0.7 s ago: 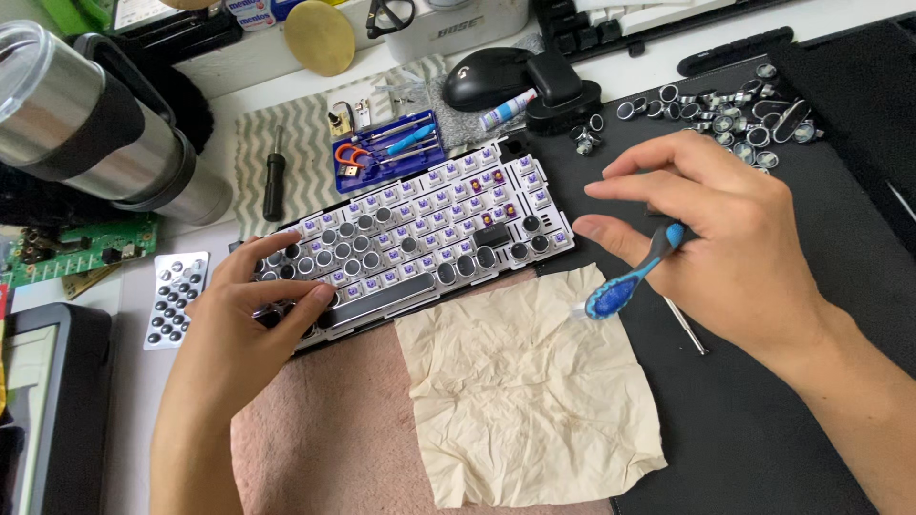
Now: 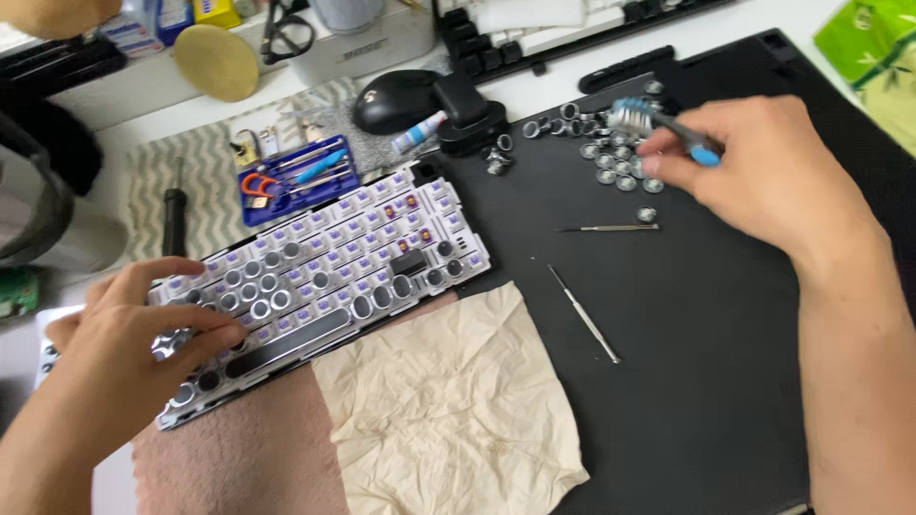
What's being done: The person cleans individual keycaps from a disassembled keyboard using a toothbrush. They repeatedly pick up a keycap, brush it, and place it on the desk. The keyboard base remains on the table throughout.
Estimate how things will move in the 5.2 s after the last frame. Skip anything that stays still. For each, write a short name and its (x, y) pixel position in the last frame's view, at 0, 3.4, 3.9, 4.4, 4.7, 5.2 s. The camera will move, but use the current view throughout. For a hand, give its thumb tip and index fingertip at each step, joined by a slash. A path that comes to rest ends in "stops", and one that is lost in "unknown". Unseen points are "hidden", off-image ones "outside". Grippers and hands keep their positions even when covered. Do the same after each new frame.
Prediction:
blue and gray toothbrush: (701, 152) hidden hidden (631, 147) (642, 157) (691, 162)
left hand: (233, 339)/(237, 340) (215, 368)/(192, 405) (203, 383)/(203, 371) (223, 379)/(221, 374) (220, 382)/(219, 363) (234, 379)/(227, 359)

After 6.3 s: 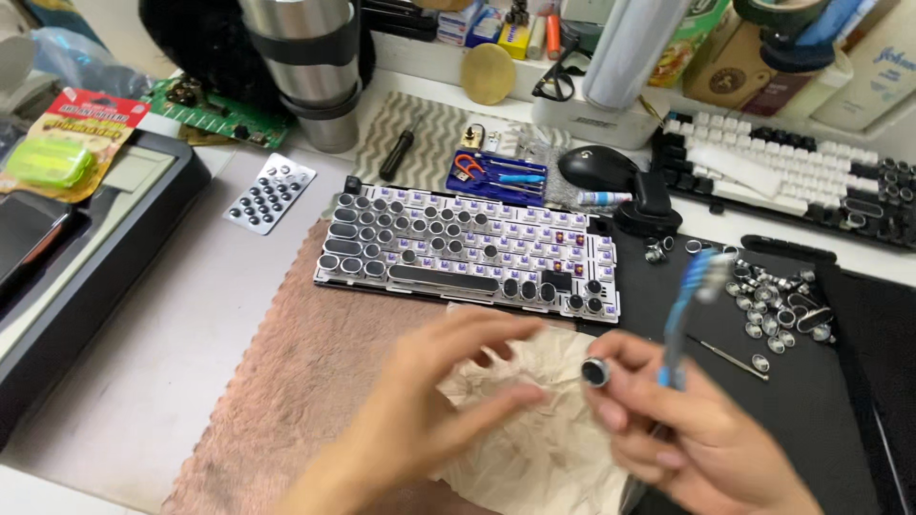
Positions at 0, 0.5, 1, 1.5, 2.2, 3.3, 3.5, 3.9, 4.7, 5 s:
blue and gray toothbrush: (670, 372) (654, 385) (631, 399) (626, 402) (612, 344) (481, 274) (431, 244) (414, 245) (508, 237) (725, 218)
round black keycap with chrome rim: (594, 372) (544, 371) (553, 402) (547, 395) (511, 375) (441, 250) (409, 234) stops
left hand: (536, 400)/(545, 326) (552, 398)/(557, 352) (549, 416)/(557, 389) (538, 400)/(541, 387) (509, 377)/(511, 370) (405, 362)/(417, 338) (360, 370)/(371, 364) (356, 370)/(366, 366) (388, 373)/(397, 370) (400, 367)/(410, 366)
right hand: (615, 378)/(591, 364) (584, 379)/(567, 382) (567, 396)/(548, 404) (559, 392)/(560, 416) (593, 359)/(574, 332) (428, 276)/(427, 264) (391, 244)/(389, 236) (381, 249)/(378, 241) (482, 221)/(478, 216) (697, 234)/(692, 209)

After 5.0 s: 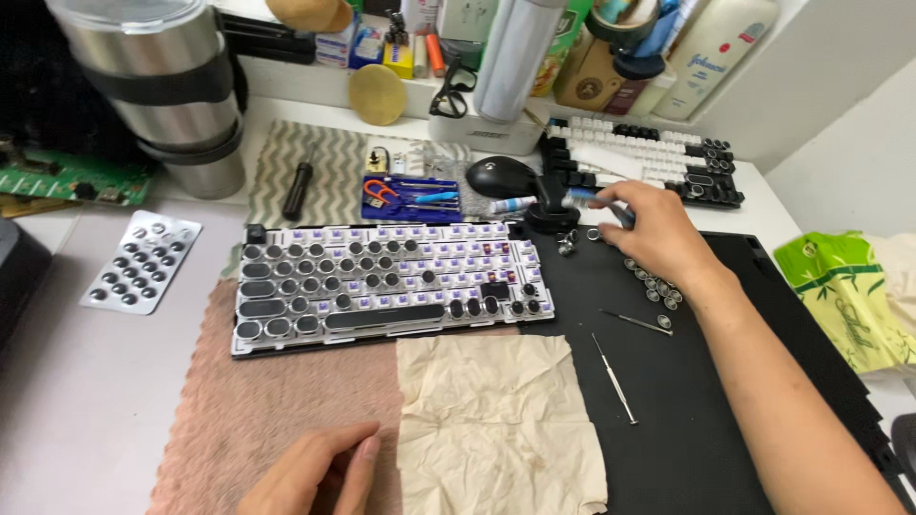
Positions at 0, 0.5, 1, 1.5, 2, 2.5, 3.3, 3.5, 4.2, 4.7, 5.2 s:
blue and gray toothbrush: (618, 212) (622, 248) (591, 406) (567, 404) (563, 373) (544, 364) (567, 427) (528, 384) (374, 210) (352, 215) (457, 216)
round black keycap with chrome rim: hidden hidden (489, 395) (473, 393) (467, 412) (474, 420) (474, 407) (447, 359) hidden hidden (351, 236)
left hand: (369, 431)/(379, 426) (393, 426)/(399, 414) (473, 399)/(487, 395) (468, 407)/(478, 401) (467, 422)/(474, 414) (472, 425)/(479, 421) (465, 410)/(472, 417) (438, 367)/(445, 380) (188, 233)/(196, 231) (175, 230)/(186, 226) (216, 241)/(223, 240)
right hand: (600, 228)/(591, 207) (581, 261)/(582, 242) (501, 419)/(518, 384) (506, 434)/(499, 375) (541, 379)/(547, 392) (520, 374)/(528, 387) (494, 432)/(467, 400) (454, 388)/(431, 361) (348, 239)/(338, 226) (344, 240)/(345, 245) (426, 232)/(428, 221)

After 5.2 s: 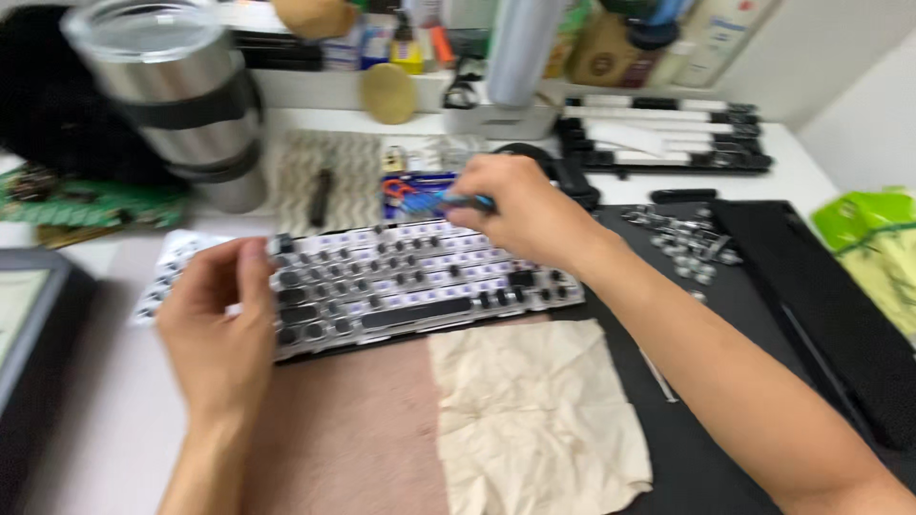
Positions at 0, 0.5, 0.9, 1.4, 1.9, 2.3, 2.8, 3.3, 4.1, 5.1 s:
blue and gray toothbrush: (479, 203) (727, 232) (719, 236) (672, 401) (646, 368) (625, 324) (597, 328) (629, 354) (523, 297) (637, 250)
round black keycap with chrome rim: hidden hidden hidden (575, 366) (548, 368) (547, 374) (564, 388) (546, 365) (454, 296) hidden
left hand: (254, 247)/(260, 245) (336, 263)/(339, 257) (377, 274)/(381, 269) (581, 373)/(588, 358) (549, 359)/(552, 365) (548, 362)/(552, 366) (554, 377)/(558, 378) (532, 363)/(538, 372) (438, 307)/(440, 316) (452, 311)/(453, 312)
right hand: (450, 222)/(451, 210) (692, 242)/(695, 229) (694, 241)/(698, 235) (607, 379)/(602, 364) (630, 435)/(586, 349) (610, 354)/(622, 343) (578, 349)/(597, 341) (578, 396)/(567, 336) (473, 305)/(468, 291) (613, 259)/(588, 244)

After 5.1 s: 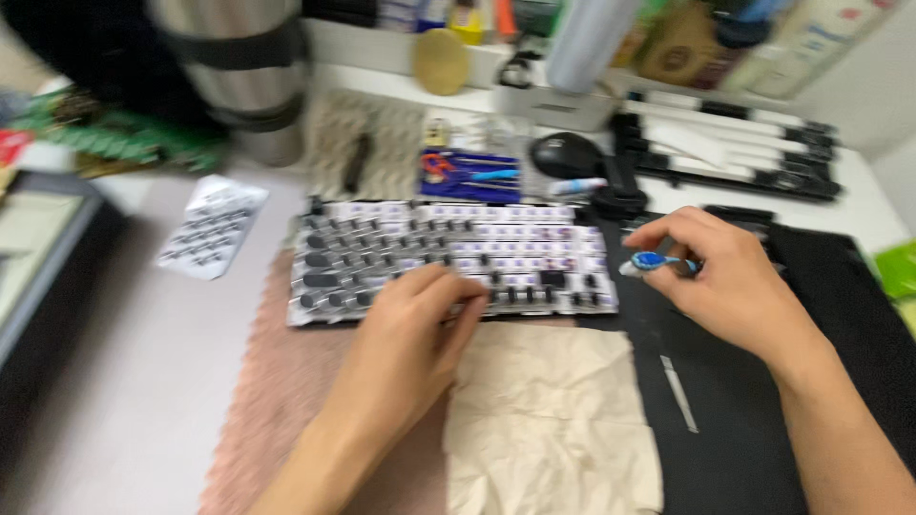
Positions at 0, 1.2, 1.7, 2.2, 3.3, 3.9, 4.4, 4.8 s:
blue and gray toothbrush: (687, 266) (771, 312) (626, 385) (677, 359) (636, 369) (638, 357) (655, 338) (650, 336)
round black keycap with chrome rim: hidden (710, 308) (599, 398) (568, 352) (561, 374) (555, 361) (552, 347) (436, 259)
left hand: (484, 303)/(484, 303) (559, 371)/(567, 361) (601, 419)/(611, 365) (571, 376)/(572, 342) (553, 382)/(559, 367) (560, 384)/(550, 354) (554, 363)/(550, 340) (445, 269)/(432, 254)
right hand: (658, 272)/(633, 252) (714, 312)/(719, 314) (591, 409)/(571, 401) (660, 368)/(602, 349) (610, 377)/(582, 360) (608, 362)/(596, 339) (625, 343)/(614, 318) (618, 338)/(611, 324)

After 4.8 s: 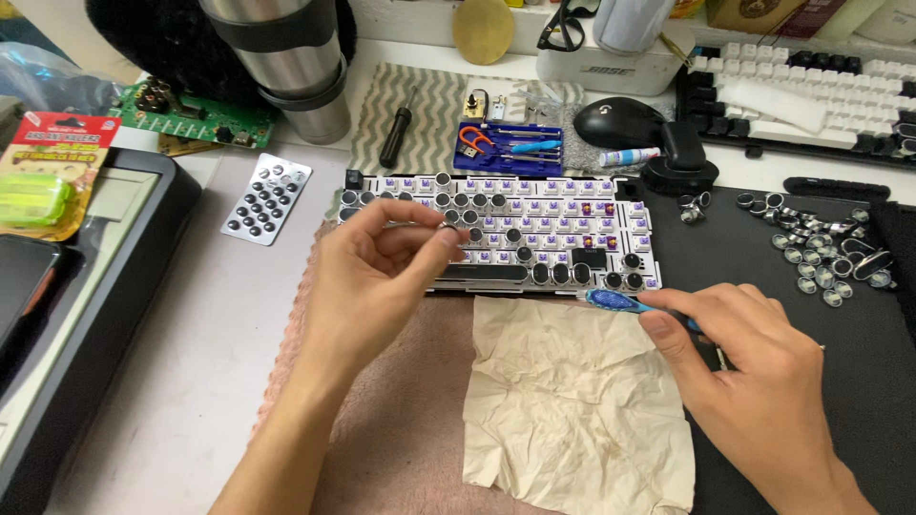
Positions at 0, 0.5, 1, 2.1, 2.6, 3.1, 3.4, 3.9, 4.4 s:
blue and gray toothbrush: (684, 320) (700, 318) (707, 317) (887, 254) (737, 236) (749, 349) (719, 413) (712, 379) (660, 362)
round black keycap with chrome rim: (448, 229) (436, 228) (448, 246) hidden hidden (454, 249) stops
round black keycap with chrome rim: hidden hidden hidden hidden hidden (684, 272) (617, 344) (599, 364) (598, 375)
left hand: (458, 239)/(448, 224) (432, 233)/(432, 228) (455, 252)/(453, 255) (452, 280)/(460, 248) (470, 293)/(464, 253) (569, 312)/(580, 308) (608, 353)/(612, 352) (588, 361)/(594, 362) (589, 371)/(593, 374)
right hand: (647, 320)/(642, 305) (659, 319)/(660, 302) (667, 320)/(668, 298) (826, 226)/(840, 214) (702, 233)/(706, 213) (685, 290)/(695, 274) (636, 367)/(639, 350) (702, 431)/(687, 378) (627, 392)/(658, 364)

